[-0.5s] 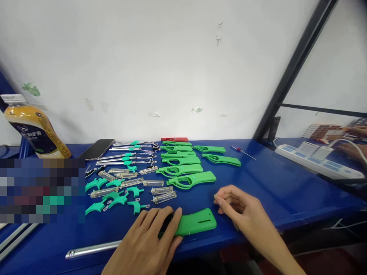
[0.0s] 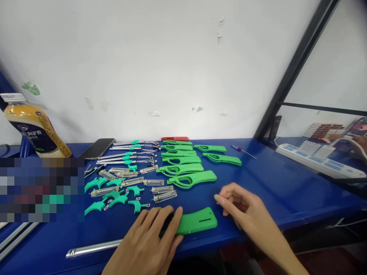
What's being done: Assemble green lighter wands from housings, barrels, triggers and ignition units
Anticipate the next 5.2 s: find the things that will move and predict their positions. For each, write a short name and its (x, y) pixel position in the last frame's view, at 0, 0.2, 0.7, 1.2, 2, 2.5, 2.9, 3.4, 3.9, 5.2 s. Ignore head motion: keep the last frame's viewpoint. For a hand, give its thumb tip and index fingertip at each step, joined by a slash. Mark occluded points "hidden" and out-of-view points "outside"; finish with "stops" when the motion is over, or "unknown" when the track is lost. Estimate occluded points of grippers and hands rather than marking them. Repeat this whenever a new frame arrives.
tiny metal screw: (215, 199) (217, 197) hidden hidden hidden (215, 200) (214, 200) (214, 199) (216, 202) (207, 210)
right hand: (215, 195)/(219, 203) (216, 193)/(218, 203) (223, 190)/(221, 205) (221, 192)/(224, 212) (218, 195)/(212, 202) (214, 199)/(218, 206) (227, 187)/(228, 208) (217, 199)/(215, 205) (217, 198)/(218, 199) (207, 205)/(208, 213)

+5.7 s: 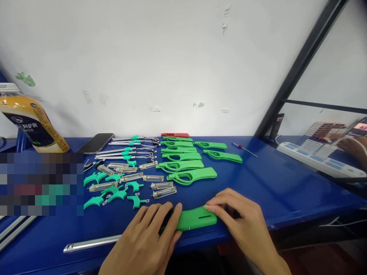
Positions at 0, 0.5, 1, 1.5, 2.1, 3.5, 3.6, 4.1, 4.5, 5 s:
small screwdriver with purple and red handle: (244, 149) (244, 149) (244, 149) (244, 149) (244, 149) (250, 194) (238, 190) (225, 189) (223, 189) (222, 190)
right hand: (206, 202)/(207, 210) (207, 200)/(207, 208) (211, 202)/(208, 210) (218, 210)/(208, 213) (225, 203)/(208, 204) (257, 188)/(261, 173) (248, 181)/(249, 167) (232, 179)/(230, 166) (230, 180)/(225, 166) (220, 184)/(228, 172)

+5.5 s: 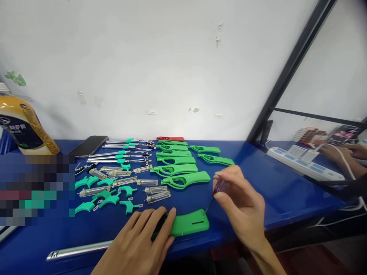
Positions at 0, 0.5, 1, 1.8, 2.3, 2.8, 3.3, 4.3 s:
right hand: (216, 189)/(216, 175) (209, 193)/(210, 179) (218, 185)/(213, 164) (223, 185)/(217, 168) (226, 188)/(212, 186) (220, 190)/(217, 173) (224, 189)/(215, 172) (222, 191)/(215, 172)

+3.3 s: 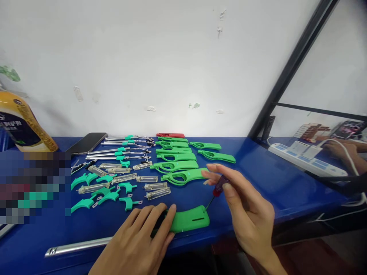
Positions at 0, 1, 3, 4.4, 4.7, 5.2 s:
assembled green lighter wand: (175, 222) (175, 222) (265, 156) (257, 166) stops
small screwdriver with purple and red handle: (216, 192) (217, 195) (205, 191) stops
green housing half with open interior: (217, 159) (217, 159) (217, 159) (219, 157) (213, 199) (196, 212)
green housing cover half: (217, 157) (217, 157) (217, 157) (217, 154) (207, 199) (221, 176)
left hand: (166, 235)/(176, 209) (167, 234)/(177, 209) (154, 224)/(170, 212) (155, 227)/(167, 217) (148, 225)/(166, 208) (135, 223)/(155, 199)
right hand: (225, 186)/(216, 168) (222, 188)/(216, 168) (272, 165)/(270, 160) (225, 160)/(221, 156) (222, 200)/(211, 187) (235, 186)/(227, 173)

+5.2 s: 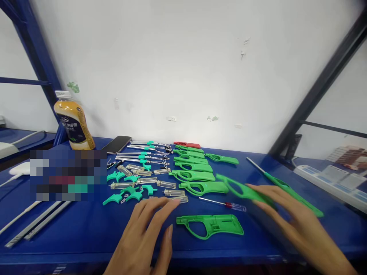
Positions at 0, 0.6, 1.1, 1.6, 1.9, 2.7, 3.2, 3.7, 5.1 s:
green housing cover half: (245, 191) (255, 192) stops
metal barrel with teal collar and wires: (62, 207) (73, 197) (74, 195) (76, 182) (107, 191) (160, 219) (157, 218) (158, 221) (160, 220)
left hand: (162, 222)/(180, 203) (76, 188)/(76, 195) (78, 186)/(69, 202) (80, 181)/(73, 187) (105, 193)/(104, 190) (159, 217)/(171, 213) (161, 221)/(170, 209) (159, 222)/(178, 216) (148, 220)/(181, 216)
right hand: (256, 204)/(247, 189) (262, 199)/(257, 190) (262, 199)/(257, 191) (262, 198)/(258, 190) (264, 210)/(258, 201) (217, 235)/(214, 203) (216, 234)/(211, 212) (216, 236)/(211, 216) (214, 232)/(215, 228)

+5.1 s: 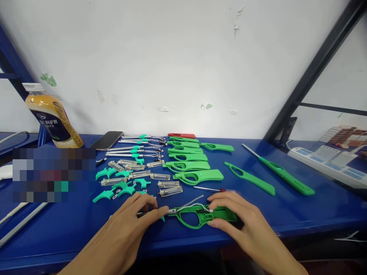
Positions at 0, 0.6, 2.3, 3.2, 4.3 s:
teal plastic trigger: (127, 191) (127, 191) (127, 189) (197, 215) (197, 212)
left hand: (140, 214)/(174, 207) (141, 215)/(174, 207) (121, 190)/(126, 183) (186, 209)/(195, 213) (176, 203)/(196, 205)

